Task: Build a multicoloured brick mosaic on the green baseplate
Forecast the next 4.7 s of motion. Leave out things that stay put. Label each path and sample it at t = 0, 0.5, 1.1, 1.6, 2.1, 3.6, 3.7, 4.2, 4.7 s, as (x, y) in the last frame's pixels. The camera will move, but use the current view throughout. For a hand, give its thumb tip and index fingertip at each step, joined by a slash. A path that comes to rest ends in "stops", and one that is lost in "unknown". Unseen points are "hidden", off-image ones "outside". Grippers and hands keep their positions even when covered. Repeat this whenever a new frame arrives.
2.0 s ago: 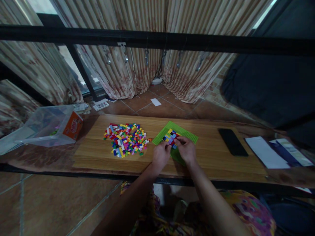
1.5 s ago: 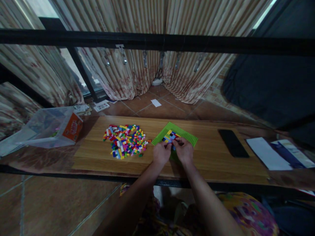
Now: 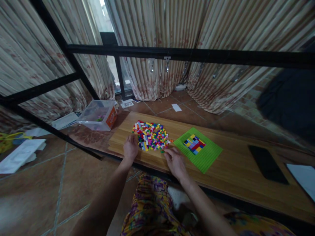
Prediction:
dark green brick: (163, 151) (185, 148) (200, 142) (199, 142) (199, 141) hidden hidden hidden hidden
right hand: (167, 154)/(163, 152) (186, 150)/(184, 149) (203, 143)/(199, 143) (201, 142)/(199, 143) (200, 142)/(201, 140) (156, 152)/(153, 151) (153, 151)/(149, 149) (159, 149)/(155, 147) (158, 148)/(155, 146)

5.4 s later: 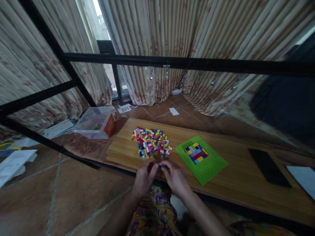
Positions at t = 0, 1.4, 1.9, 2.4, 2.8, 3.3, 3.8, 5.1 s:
small teal brick: (160, 165) (209, 157) (204, 154) (203, 153) (202, 152) (207, 152) (203, 152) (202, 149)
left hand: (155, 165)/(155, 161) (159, 152)/(159, 154) stops
right hand: (164, 167)/(159, 165) (211, 160)/(208, 158) (206, 155)/(204, 154) (204, 154)/(201, 154) (203, 155)/(201, 152) (209, 152)/(208, 152) (204, 154)/(201, 153) (202, 150)/(202, 150)

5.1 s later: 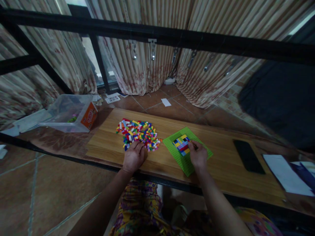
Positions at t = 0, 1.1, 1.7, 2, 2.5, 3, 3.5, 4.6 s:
white brick: hidden hidden hidden hidden (132, 132) (155, 160) (147, 161) (145, 150)
red brick: hidden hidden hidden hidden hidden (156, 159) (157, 161) (159, 152)
left hand: (144, 148)/(145, 145) (121, 149)/(123, 140) (129, 140)/(130, 134) (129, 140)/(131, 134) (133, 139)/(133, 134) (157, 165)/(156, 160) (148, 162)/(149, 161) (145, 154)/(147, 148)
right hand: (190, 142)/(190, 142) (167, 172)/(164, 167) (165, 167)/(162, 164) (165, 167)/(161, 164) (165, 163)/(162, 160) (157, 161)/(156, 157) (158, 160)/(158, 156) (156, 152)/(155, 151)

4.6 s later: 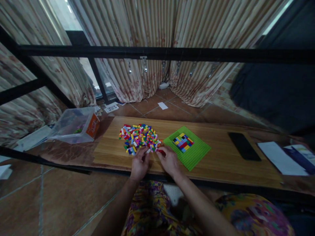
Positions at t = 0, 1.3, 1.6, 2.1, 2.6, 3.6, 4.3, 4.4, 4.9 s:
pink brick: hidden hidden hidden (140, 139) (140, 141) (141, 149) (152, 159) (153, 159) (164, 161)
small purple brick: hidden hidden hidden hidden hidden (139, 149) (150, 157) stops
left hand: (148, 155)/(149, 149) (150, 160)/(151, 162) (151, 165)/(152, 167) (145, 165)/(148, 164) (141, 161)/(144, 160) (140, 150)/(141, 150) (150, 155)/(153, 158) (150, 156)/(153, 158) (151, 154)/(152, 161)
right hand: (158, 152)/(157, 152) (159, 155)/(156, 149) (152, 151)/(148, 147) (138, 142)/(140, 143) (138, 143)/(140, 143) (140, 150)/(141, 149) (151, 156)/(151, 158) (151, 157)/(152, 159) (166, 160)/(164, 155)

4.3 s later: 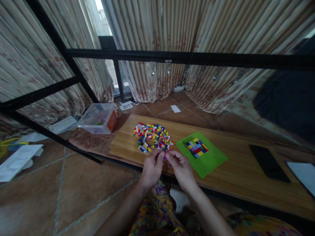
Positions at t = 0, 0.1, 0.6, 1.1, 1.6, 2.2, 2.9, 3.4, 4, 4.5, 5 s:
pink brick: (165, 157) (166, 158) (177, 162) (211, 155) (205, 149) (205, 151) (203, 150) (203, 150) (204, 149) (203, 147) (204, 150)
left hand: (164, 154)/(166, 156) (164, 154)/(166, 157) (165, 153)/(164, 159) (157, 137)/(157, 137) (156, 139)/(157, 138) (164, 155)/(166, 154) (162, 154)/(165, 153) (163, 154)/(165, 153) (163, 154)/(165, 153) (163, 154)/(165, 153) (161, 157)/(165, 157)
right hand: (166, 154)/(165, 156) (166, 155)/(166, 158) (180, 160)/(177, 156) (210, 154)/(210, 155) (208, 150)/(207, 149) (206, 151)/(205, 151) (204, 150)/(204, 151) (203, 149)/(204, 149) (210, 147)/(210, 146) (204, 146)/(204, 146) (212, 148)/(210, 147)

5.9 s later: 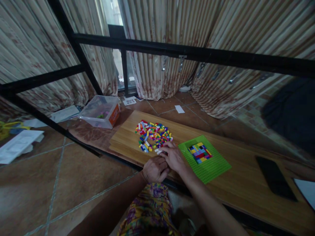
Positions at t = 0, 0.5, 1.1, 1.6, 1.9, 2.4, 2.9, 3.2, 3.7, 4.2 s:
white brick: (159, 152) (158, 150) (179, 155) (207, 156) (204, 155) stops
right hand: (161, 153)/(158, 152) (158, 152)/(157, 153) (182, 158)/(177, 155) (208, 158)/(207, 155) (205, 155)/(201, 154) (200, 152)/(200, 153) (200, 155)/(204, 153) stops

